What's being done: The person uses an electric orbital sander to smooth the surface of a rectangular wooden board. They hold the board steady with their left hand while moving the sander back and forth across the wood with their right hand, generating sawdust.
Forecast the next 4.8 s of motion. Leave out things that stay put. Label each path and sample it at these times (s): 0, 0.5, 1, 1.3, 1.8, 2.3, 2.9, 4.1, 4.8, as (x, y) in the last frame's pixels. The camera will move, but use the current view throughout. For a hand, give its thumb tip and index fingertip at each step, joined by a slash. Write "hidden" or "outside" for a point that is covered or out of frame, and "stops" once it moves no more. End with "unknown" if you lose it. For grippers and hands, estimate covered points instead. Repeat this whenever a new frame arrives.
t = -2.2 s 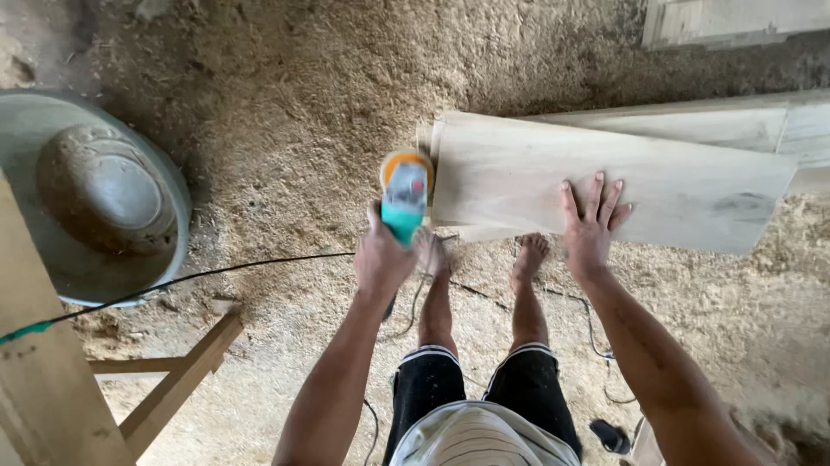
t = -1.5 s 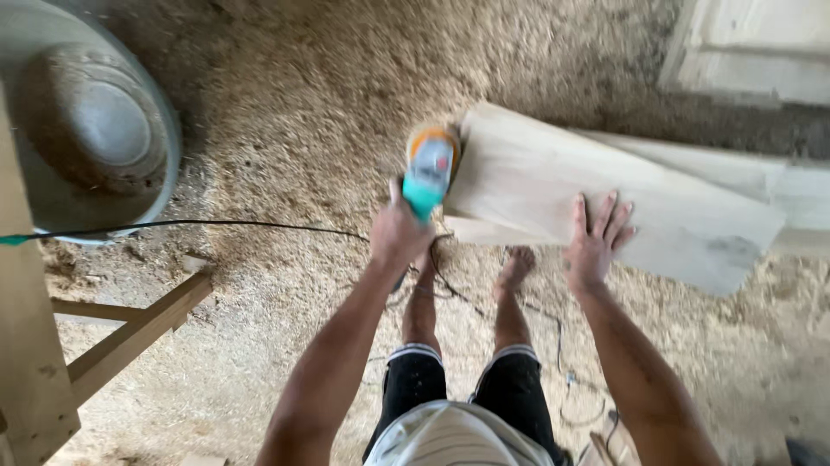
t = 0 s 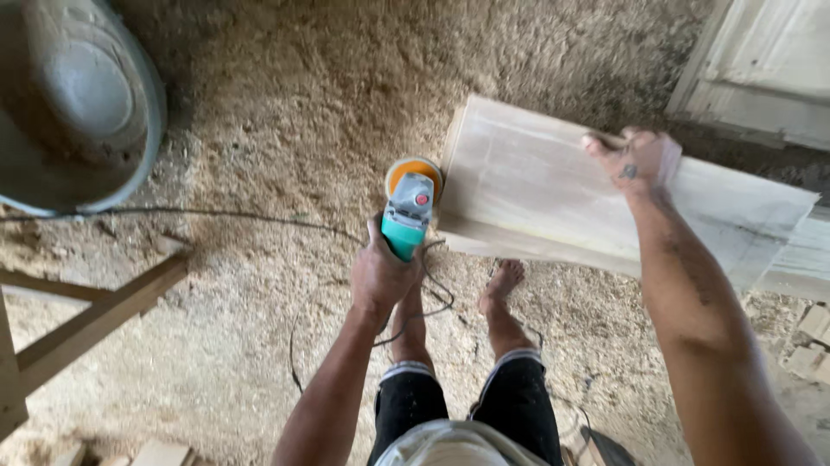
teal and grey electric sander with orange disc: (407, 220) (422, 213) (419, 234) (440, 125) (441, 139) (437, 156) (438, 130) (330, 268) (331, 245)
pale wooden board with dark knot: (622, 190) (630, 213) (631, 203) (632, 188) (632, 195) (630, 201) (636, 183) (625, 259) (599, 220)
left hand: (417, 247)/(381, 210) (429, 234)/(391, 194) (441, 248)/(392, 215) (434, 184)/(407, 137) (438, 188)/(405, 146) (441, 195)/(399, 147) (432, 186)/(406, 138) (348, 298)/(316, 271) (355, 285)/(314, 249)
right hand: (586, 147)/(624, 143) (586, 159)/(620, 168) (591, 150)/(622, 158) (595, 138)/(630, 150) (596, 139)/(627, 150) (594, 145)/(630, 141) (599, 139)/(632, 145) (606, 284)/(652, 272) (585, 277)/(586, 243)

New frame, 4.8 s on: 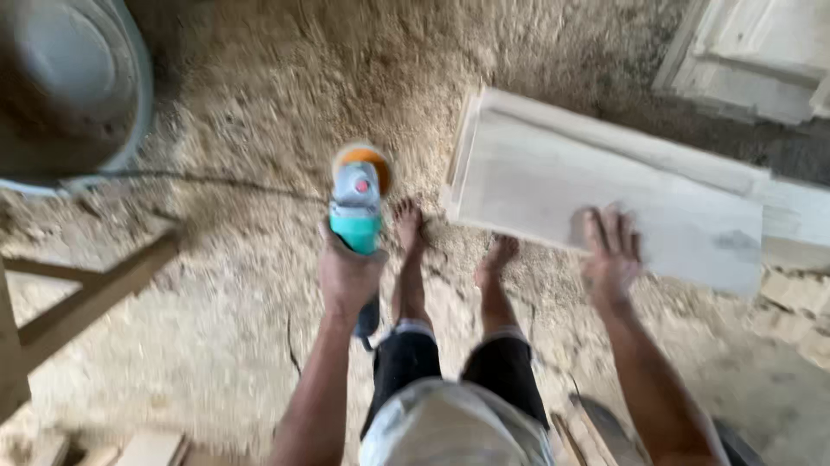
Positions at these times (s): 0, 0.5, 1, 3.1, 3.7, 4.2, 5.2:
teal and grey electric sander with orange disc: (355, 214) (428, 215) (457, 150) (366, 201) (334, 208) (400, 186) (345, 206)
pale rectangular wooden board: (629, 145) (629, 145) (629, 145) (629, 145) (629, 145) (625, 175) (655, 136)
left hand: (381, 254)/(336, 218) (428, 248)/(401, 207) (454, 188)/(420, 146) (397, 234)/(358, 199) (370, 243)/(319, 201) (418, 216)/(376, 180) (368, 219)/(326, 208)
right hand: (592, 256)/(595, 222) (566, 254)/(572, 212) (562, 250)/(571, 210) (538, 299)/(543, 284) (439, 274)/(451, 269) (607, 232)/(645, 173) (725, 183)/(702, 130)

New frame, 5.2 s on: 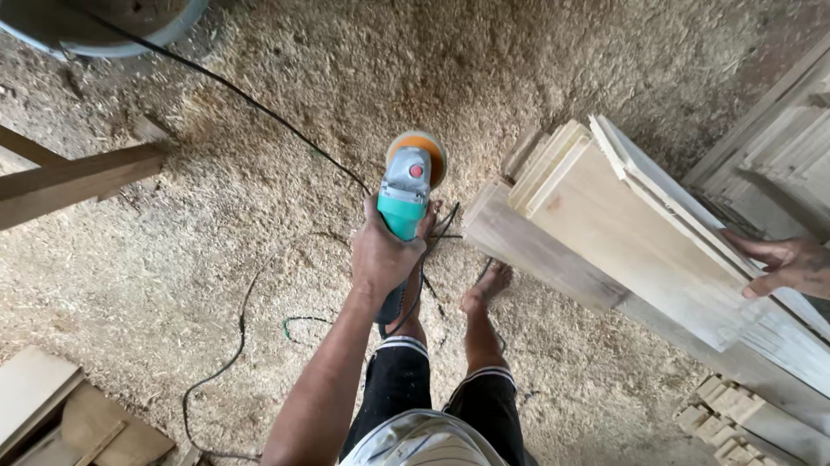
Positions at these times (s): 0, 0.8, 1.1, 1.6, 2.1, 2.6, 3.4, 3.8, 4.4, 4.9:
teal and grey electric sander with orange disc: (403, 199) (466, 198) (505, 179) (524, 165) (466, 233) (369, 233) (478, 207) (501, 165) (523, 140) (394, 244)
pale rectangular wooden board: (707, 230) (670, 267) (659, 265) (659, 267) (658, 267) (707, 258) (676, 249) (681, 257) (664, 246) (672, 252)
left hand: (426, 223)/(378, 193) (470, 233)/(438, 182) (491, 218)/(480, 162) (504, 207)/(502, 144) (462, 263)/(442, 210) (387, 283)/(354, 244) (468, 245)/(452, 185) (483, 208)/(469, 152) (497, 183)/(482, 121) (397, 283)/(371, 228)
right hand: (738, 289)/(728, 234) (598, 296)/(630, 255) (578, 290)/(603, 250) (569, 290)/(592, 257) (567, 286)/(595, 252) (684, 247)/(716, 259) (632, 190)/(656, 214) (626, 192)/(650, 210) (631, 188)/(655, 208) (664, 203)/(681, 218)

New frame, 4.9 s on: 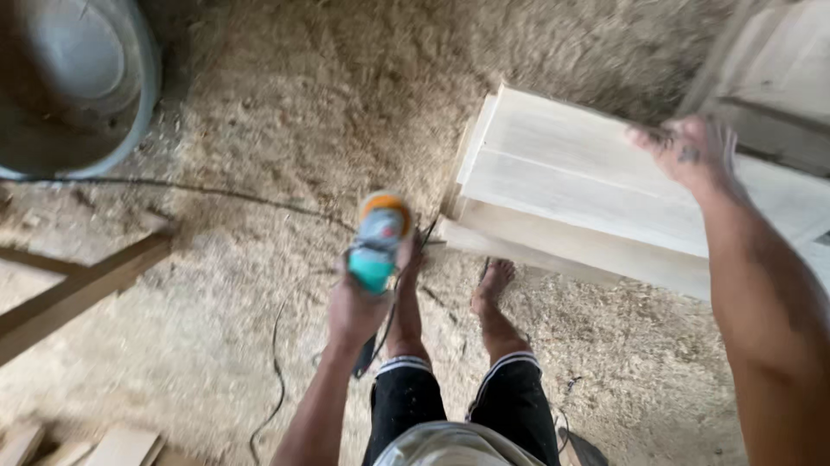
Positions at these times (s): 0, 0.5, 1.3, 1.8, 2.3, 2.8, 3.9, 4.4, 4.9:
teal and grey electric sander with orange disc: (373, 252) (335, 253) (457, 167) (436, 228) (438, 244) (444, 232) (363, 268) (440, 193) (449, 152)
pale rectangular wooden board: (642, 181) (689, 262) (615, 221) (612, 227) (619, 229) (624, 233) (668, 229) (641, 187) (638, 182)
left hand: (386, 287)/(349, 244) (358, 288)/(321, 258) (450, 209)/(432, 164) (448, 252)/(407, 215) (441, 269)/(413, 225) (441, 259)/(410, 213) (378, 303)/(342, 269) (444, 233)/(413, 189) (442, 198)/(417, 152)
right hand: (639, 139)/(669, 147) (689, 207)/(663, 219) (569, 266)/(568, 226) (573, 263)/(570, 225) (579, 260)/(574, 221) (583, 262)/(592, 217) (646, 204)/(693, 190) (608, 151)/(642, 152) (600, 148)/(628, 152)

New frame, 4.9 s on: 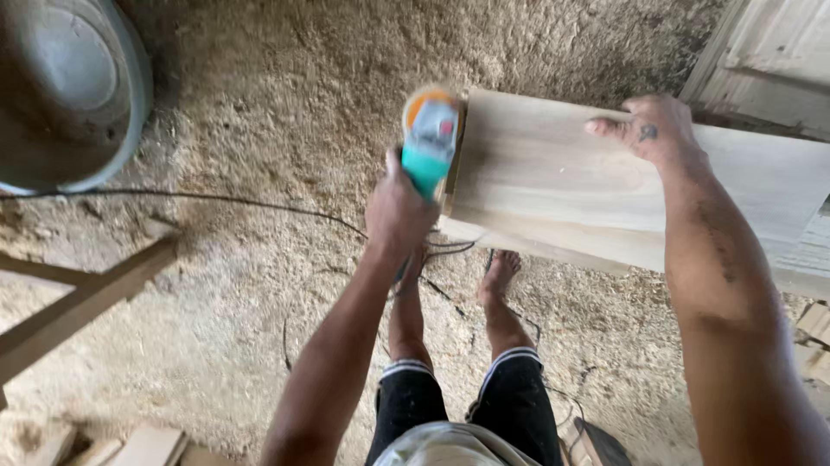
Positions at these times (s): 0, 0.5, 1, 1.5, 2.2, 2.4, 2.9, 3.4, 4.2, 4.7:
teal and grey electric sander with orange disc: (428, 153) (334, 255) (319, 222) (360, 208) (463, 169) (442, 243) (457, 192) (366, 259) (337, 267) (396, 238)
pale rectangular wooden board: (635, 170) (664, 193) (681, 345) hidden hidden hidden hidden hidden hidden hidden
cream wooden board with reddish marks: (610, 238) (610, 238) (610, 238) (610, 238) (632, 213) (636, 218) (661, 215) (599, 247) (589, 257) (593, 206)
left hand: (422, 201)/(395, 154) (358, 284)/(317, 254) (355, 256)/(318, 224) (393, 248)/(359, 217) (455, 214)/(430, 167) (448, 266)/(414, 229) (452, 230)/(425, 185) (386, 284)/(349, 260) (363, 291)/(327, 272) (411, 269)/(374, 233)
right hand: (593, 136)/(626, 137) (663, 165)/(701, 148) (653, 281)/(660, 291) (576, 275)/(582, 281) (612, 231)/(646, 170) (608, 233)/(640, 173) (575, 266)/(620, 191) (553, 257)/(594, 188) (654, 209)/(663, 189) (592, 158)/(631, 136)

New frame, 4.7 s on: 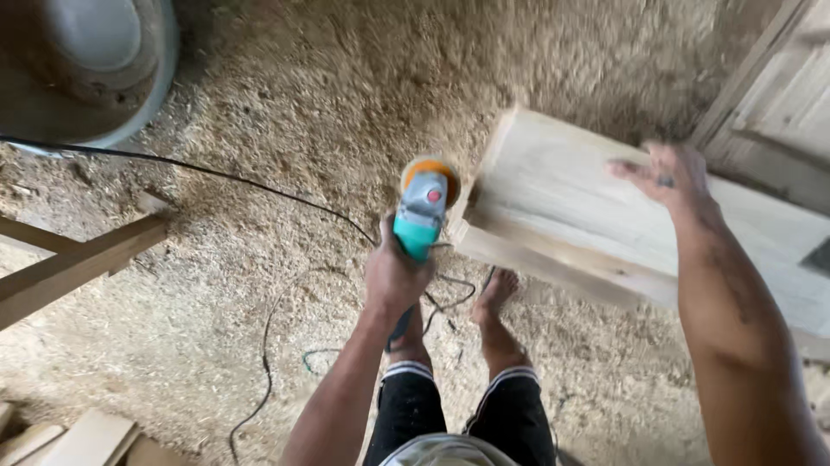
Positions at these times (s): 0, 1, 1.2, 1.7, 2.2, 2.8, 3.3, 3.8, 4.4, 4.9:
teal and grey electric sander with orange disc: (419, 220) (455, 181) (469, 132) (463, 135) (448, 204) (454, 193) (426, 245) (413, 229) (478, 187) (473, 196)
cream wooden board with reddish marks: (642, 211) (629, 205) (632, 203) (625, 202) (627, 211) (628, 211) (637, 217) (620, 263) (625, 258) (623, 255)
left hand: (429, 254)/(395, 212) (450, 219)/(423, 171) (461, 182)/(435, 130) (455, 186)/(429, 131) (456, 225)/(417, 189) (461, 218)/(422, 173) (426, 282)/(397, 239) (429, 268)/(391, 227) (469, 230)/(450, 179) (465, 231)/(443, 184)
right hand: (611, 175)/(647, 161) (590, 169)/(624, 168) (587, 172)/(626, 174) (586, 165)/(622, 173) (588, 171)/(627, 176) (588, 173)/(628, 169) (601, 174)/(641, 171) (562, 295)/(575, 264) (547, 283)/(564, 252) (552, 290)/(563, 255)

